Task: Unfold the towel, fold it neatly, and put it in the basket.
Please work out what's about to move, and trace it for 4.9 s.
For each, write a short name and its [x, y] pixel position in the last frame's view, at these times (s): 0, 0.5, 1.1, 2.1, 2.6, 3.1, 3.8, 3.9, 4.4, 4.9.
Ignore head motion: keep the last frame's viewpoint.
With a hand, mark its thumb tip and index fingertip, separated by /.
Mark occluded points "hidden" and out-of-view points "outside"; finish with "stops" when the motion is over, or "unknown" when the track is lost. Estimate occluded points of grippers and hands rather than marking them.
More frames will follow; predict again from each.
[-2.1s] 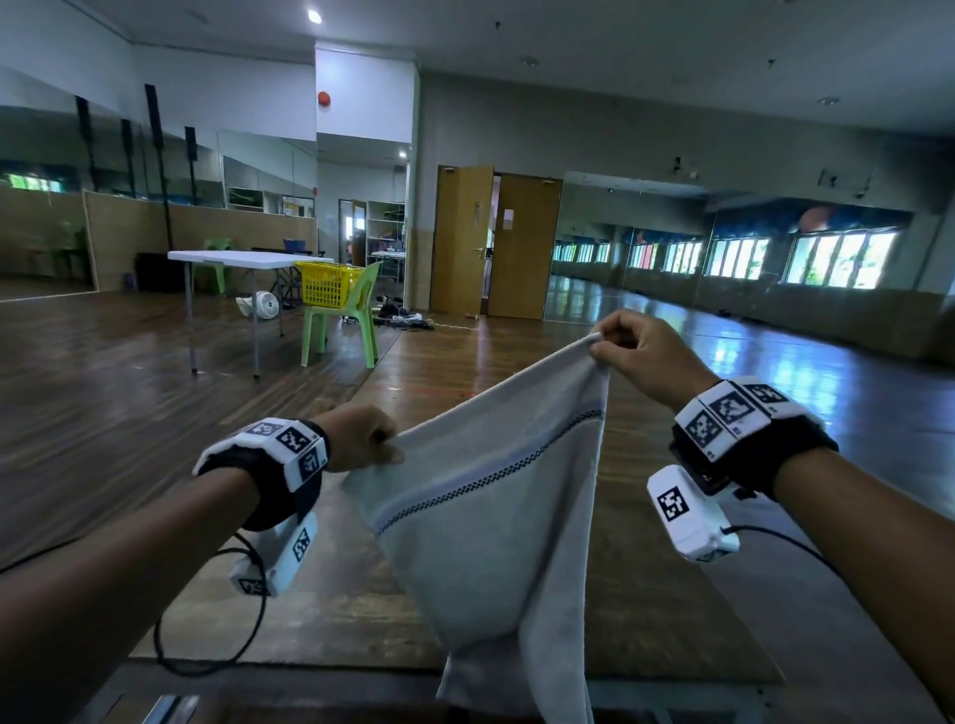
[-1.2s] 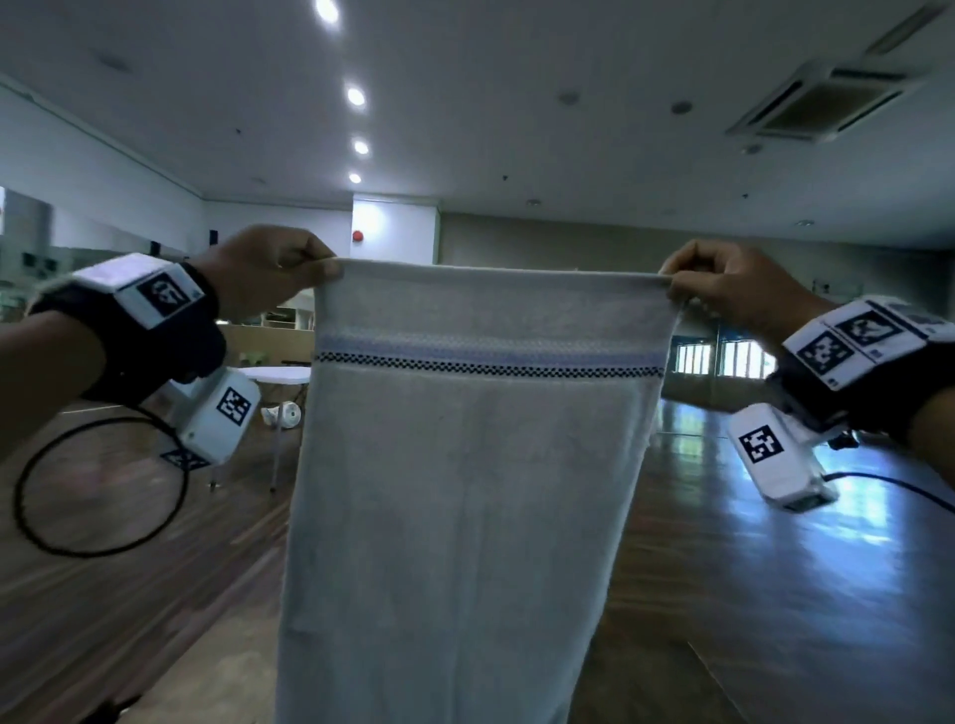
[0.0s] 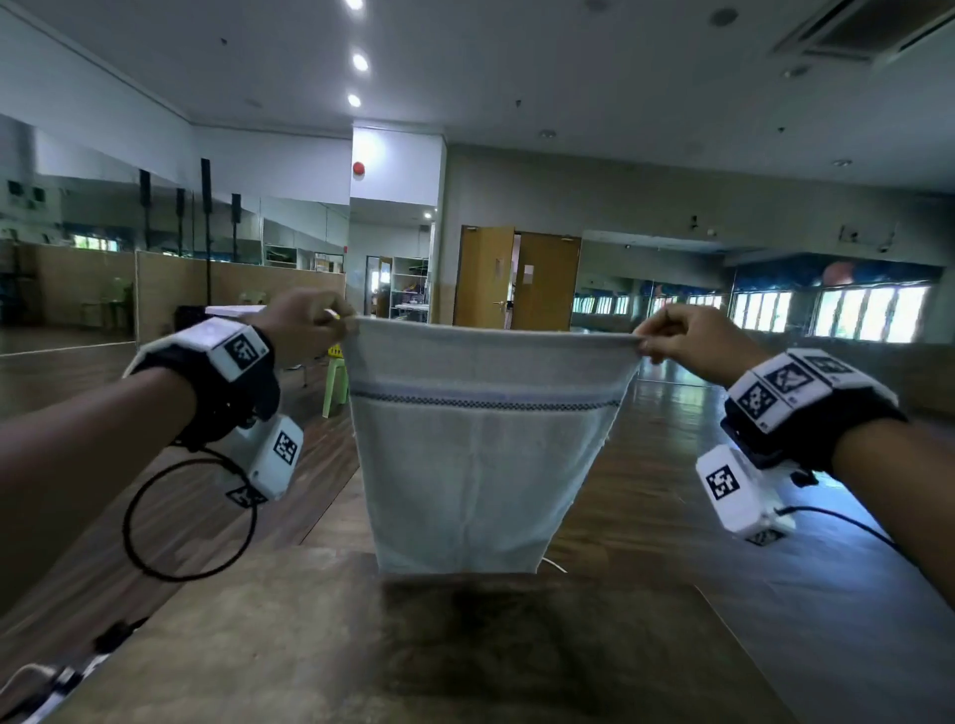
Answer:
white towel with checkered stripe: [475, 451] [467, 581] outside outside outside [456, 714] [474, 682] [475, 628] [461, 667] outside
left hand: [351, 322]/[352, 325] [364, 427]/[357, 434] [342, 705]/[346, 710] [369, 640]/[367, 638] [363, 625]/[360, 621] [338, 592]/[342, 586] [352, 533]/[348, 530] [359, 502]/[361, 501] [336, 673]/[339, 667] [343, 686]/[343, 682]
right hand: [638, 346]/[637, 341] [607, 450]/[604, 445] outside [543, 654]/[546, 654] [557, 644]/[554, 640] [594, 613]/[587, 611] [605, 553]/[603, 552] [597, 525]/[596, 526] [600, 694]/[594, 687] [566, 705]/[563, 698]

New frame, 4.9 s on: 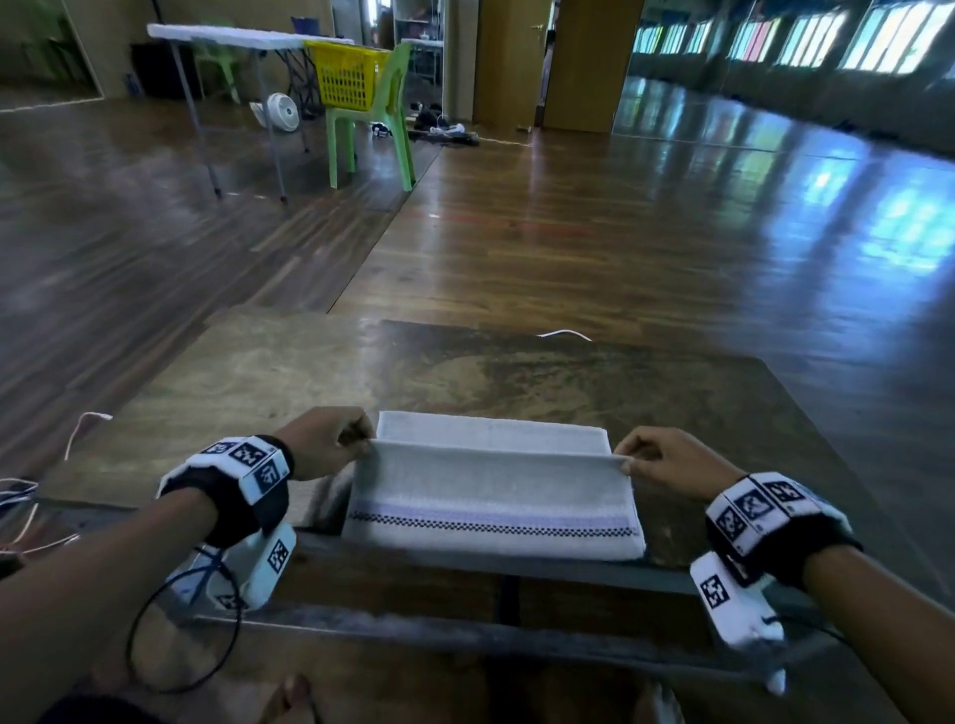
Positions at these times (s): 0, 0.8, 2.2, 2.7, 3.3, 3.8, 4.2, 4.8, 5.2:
white towel with checkered stripe: [494, 487] [494, 474] [494, 441] [494, 459] [461, 465] [439, 451] [477, 452] [492, 459] [499, 467]
left hand: [366, 448]/[366, 445] [390, 415]/[390, 409] [378, 438]/[379, 415] [378, 478]/[378, 479] [383, 479]/[352, 496] [351, 432]/[336, 433] [426, 444]/[431, 423] [540, 529]/[542, 507] [476, 434]/[494, 422]
right hand: [619, 472]/[617, 466] [597, 437]/[594, 431] [607, 447]/[604, 433] [629, 488]/[598, 497] [427, 402]/[418, 400] [401, 372]/[398, 364] [489, 366]/[484, 365] [547, 425]/[549, 425] [543, 452]/[530, 455]

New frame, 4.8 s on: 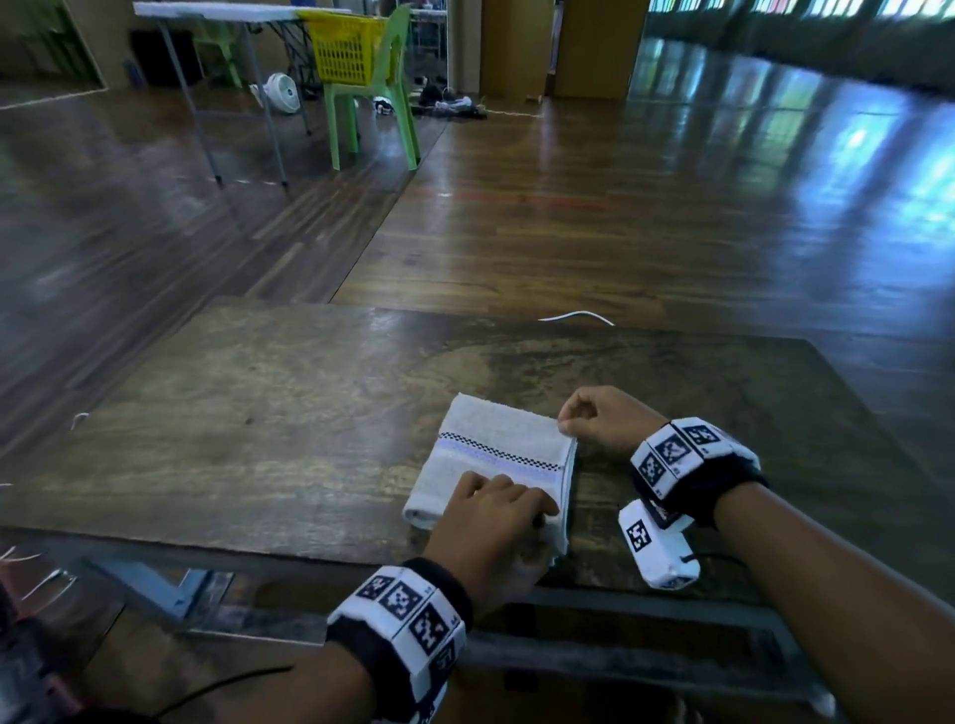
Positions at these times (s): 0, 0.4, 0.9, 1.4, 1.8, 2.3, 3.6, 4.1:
white towel with checkered stripe: [495, 467] [504, 477] [529, 507] [571, 527] [569, 524] [573, 523] [566, 521] [523, 564]
left hand: [551, 557]/[554, 528] [476, 438]/[497, 424] [485, 456]/[478, 467] [502, 456]/[504, 458] [492, 448]/[489, 452] [559, 501]/[532, 453] [497, 501]/[488, 522] [433, 520]/[433, 538]
right hand: [560, 425]/[563, 424] [554, 462]/[539, 464] [591, 484]/[585, 481] [603, 454]/[598, 447] [599, 446]/[596, 439] [591, 486]/[585, 445] [613, 491]/[633, 524] [609, 546]/[603, 538]

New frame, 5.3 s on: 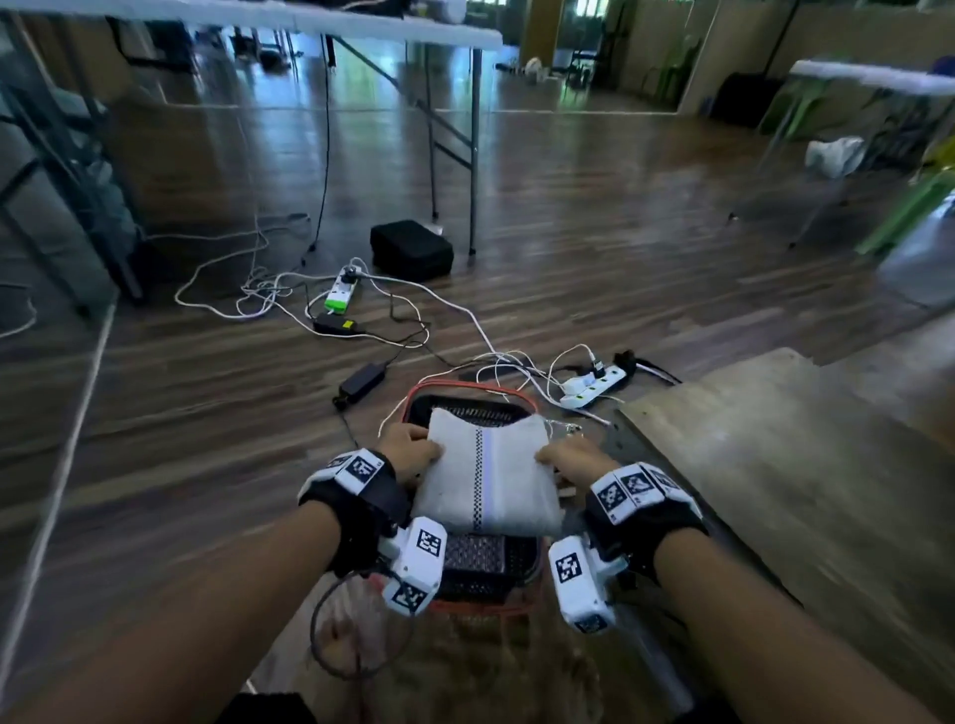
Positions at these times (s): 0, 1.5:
white towel with checkered stripe: [486, 476] [463, 457]
right hand: [538, 458]/[539, 467] [473, 452]/[484, 432]

